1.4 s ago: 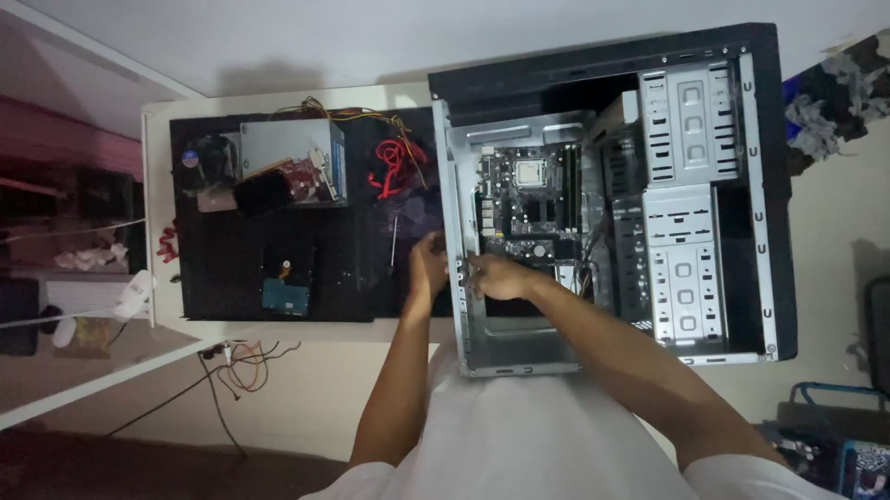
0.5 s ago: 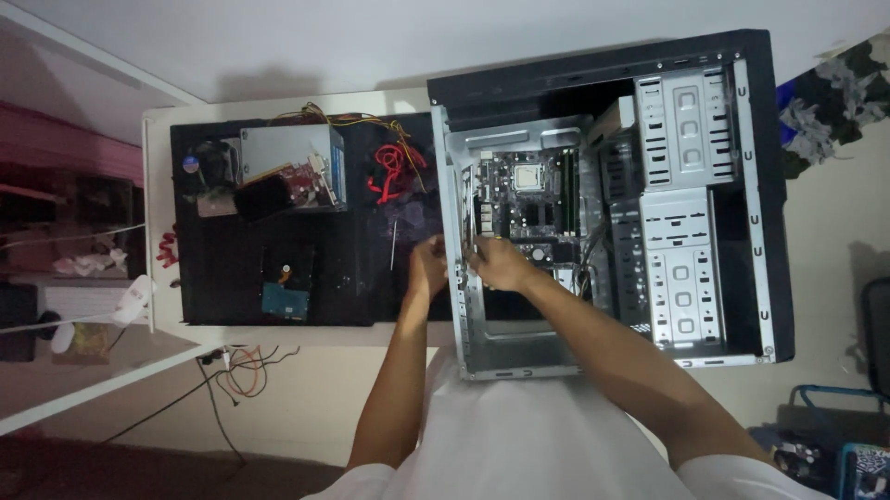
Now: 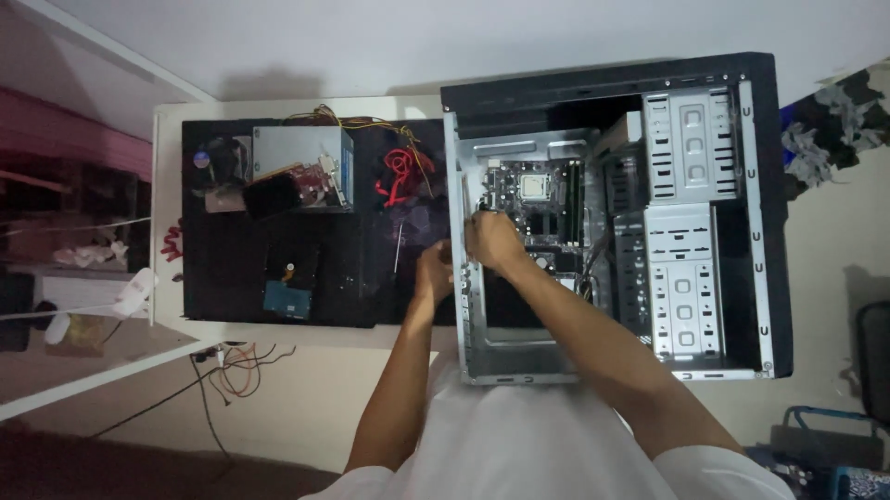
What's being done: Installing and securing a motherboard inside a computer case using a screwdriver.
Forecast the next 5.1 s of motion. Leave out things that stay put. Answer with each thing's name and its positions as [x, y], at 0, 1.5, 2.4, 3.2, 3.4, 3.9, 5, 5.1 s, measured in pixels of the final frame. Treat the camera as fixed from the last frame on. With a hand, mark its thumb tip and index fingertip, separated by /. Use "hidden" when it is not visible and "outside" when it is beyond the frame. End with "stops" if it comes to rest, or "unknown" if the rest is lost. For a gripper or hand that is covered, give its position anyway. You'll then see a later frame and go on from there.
left hand: [464, 265]/[465, 246] [465, 229]/[464, 209] [466, 229]/[464, 209] [459, 240]/[464, 228] [459, 236]/[455, 215] [463, 230]/[456, 202] [470, 215]/[455, 171] [464, 213]/[451, 169]
right hand: [470, 229]/[474, 235] [467, 244]/[460, 232] [472, 277]/[464, 251] [478, 299]/[460, 261] [480, 291]/[465, 262] [475, 232]/[466, 205] [464, 202]/[457, 179] [463, 207]/[457, 186]

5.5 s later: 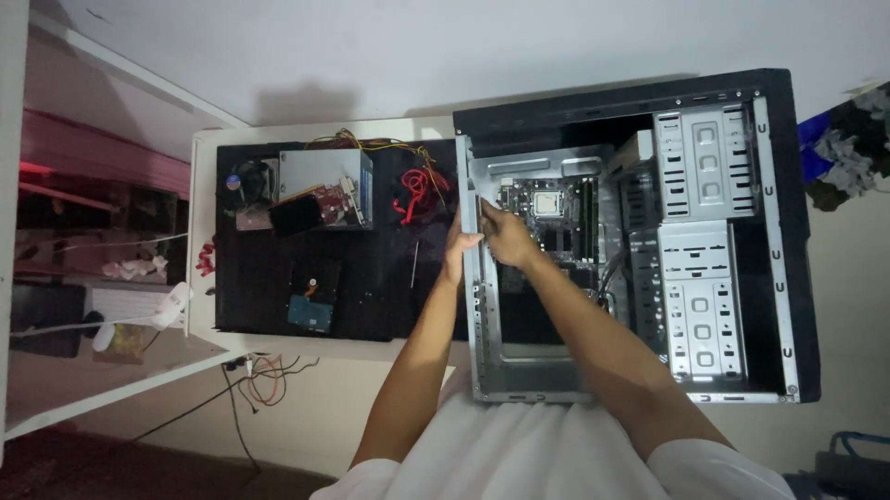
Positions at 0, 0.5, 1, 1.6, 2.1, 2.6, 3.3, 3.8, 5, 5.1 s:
left hand: [482, 232]/[469, 187] [485, 231]/[470, 188] [481, 227]/[467, 184] [490, 230]/[472, 186] [495, 231]/[473, 191] [487, 230]/[472, 192] [461, 275]/[476, 267] [469, 270]/[492, 280] [483, 263]/[486, 246] [484, 265]/[480, 234]
right hand: [480, 221]/[475, 202] [483, 217]/[478, 200] [481, 220]/[478, 201] [485, 225]/[477, 201] [483, 233]/[469, 207] [497, 224]/[492, 209] [505, 310]/[484, 278] [505, 311]/[480, 290] [496, 291]/[473, 267] [497, 292]/[474, 275]

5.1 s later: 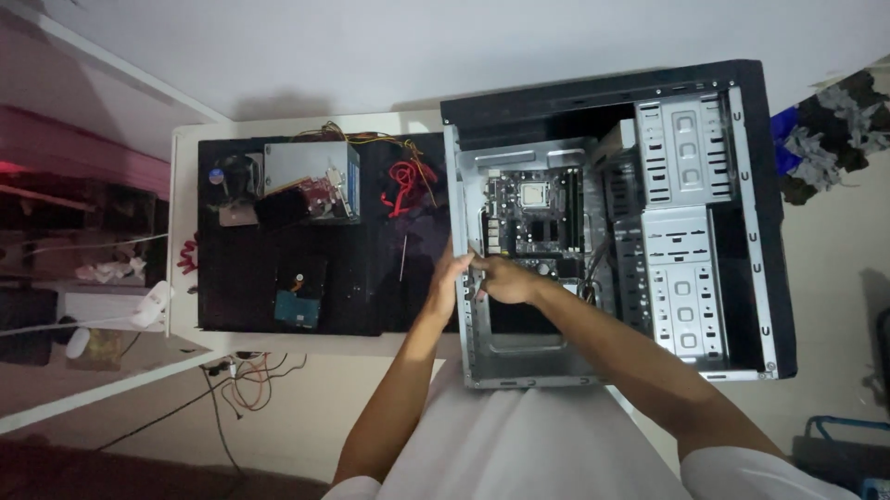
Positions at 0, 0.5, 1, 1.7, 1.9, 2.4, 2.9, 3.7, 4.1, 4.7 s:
right hand: [485, 283]/[462, 267] [482, 256]/[468, 231] [483, 253]/[463, 221] [483, 207]/[472, 197] [475, 228]/[466, 212] [472, 221]/[478, 205] [475, 287]/[474, 255] [481, 290]/[468, 281] [484, 298]/[468, 272] [485, 282]/[470, 272]

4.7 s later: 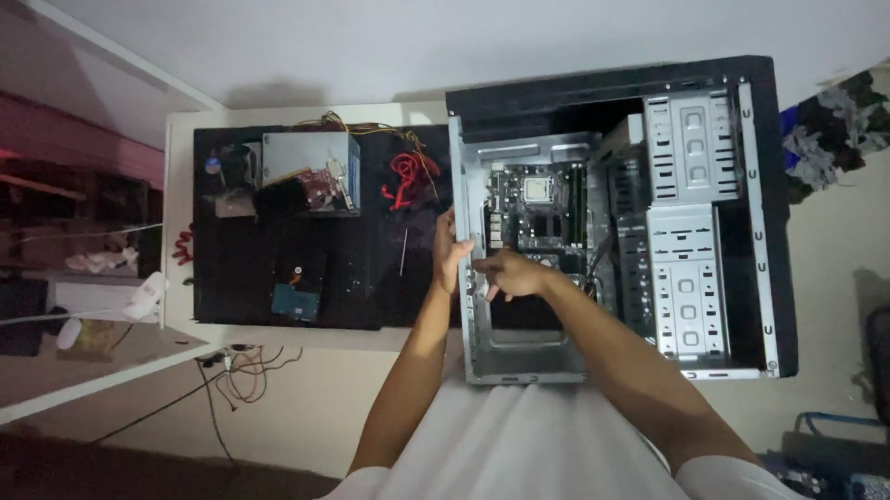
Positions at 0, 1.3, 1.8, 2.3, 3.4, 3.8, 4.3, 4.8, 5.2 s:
right hand: [486, 275]/[471, 266] [486, 241]/[472, 202] [483, 224]/[479, 190] [479, 232]/[471, 206] [492, 252]/[493, 239] [553, 212]/[599, 179] [550, 215]/[576, 220] [554, 194]/[579, 193] [550, 189]/[569, 193]

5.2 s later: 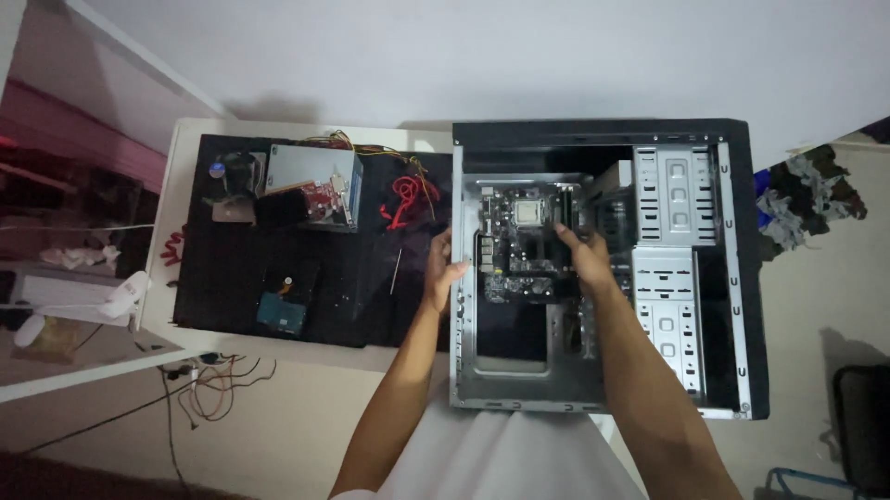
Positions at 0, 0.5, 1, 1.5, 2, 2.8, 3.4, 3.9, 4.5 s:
black motherboard: [526, 243] [517, 253] stops
right hand: [545, 224]/[562, 230] [535, 228]/[553, 235] [531, 238]/[546, 244] [538, 242]/[553, 247] [536, 248]/[557, 252] stops

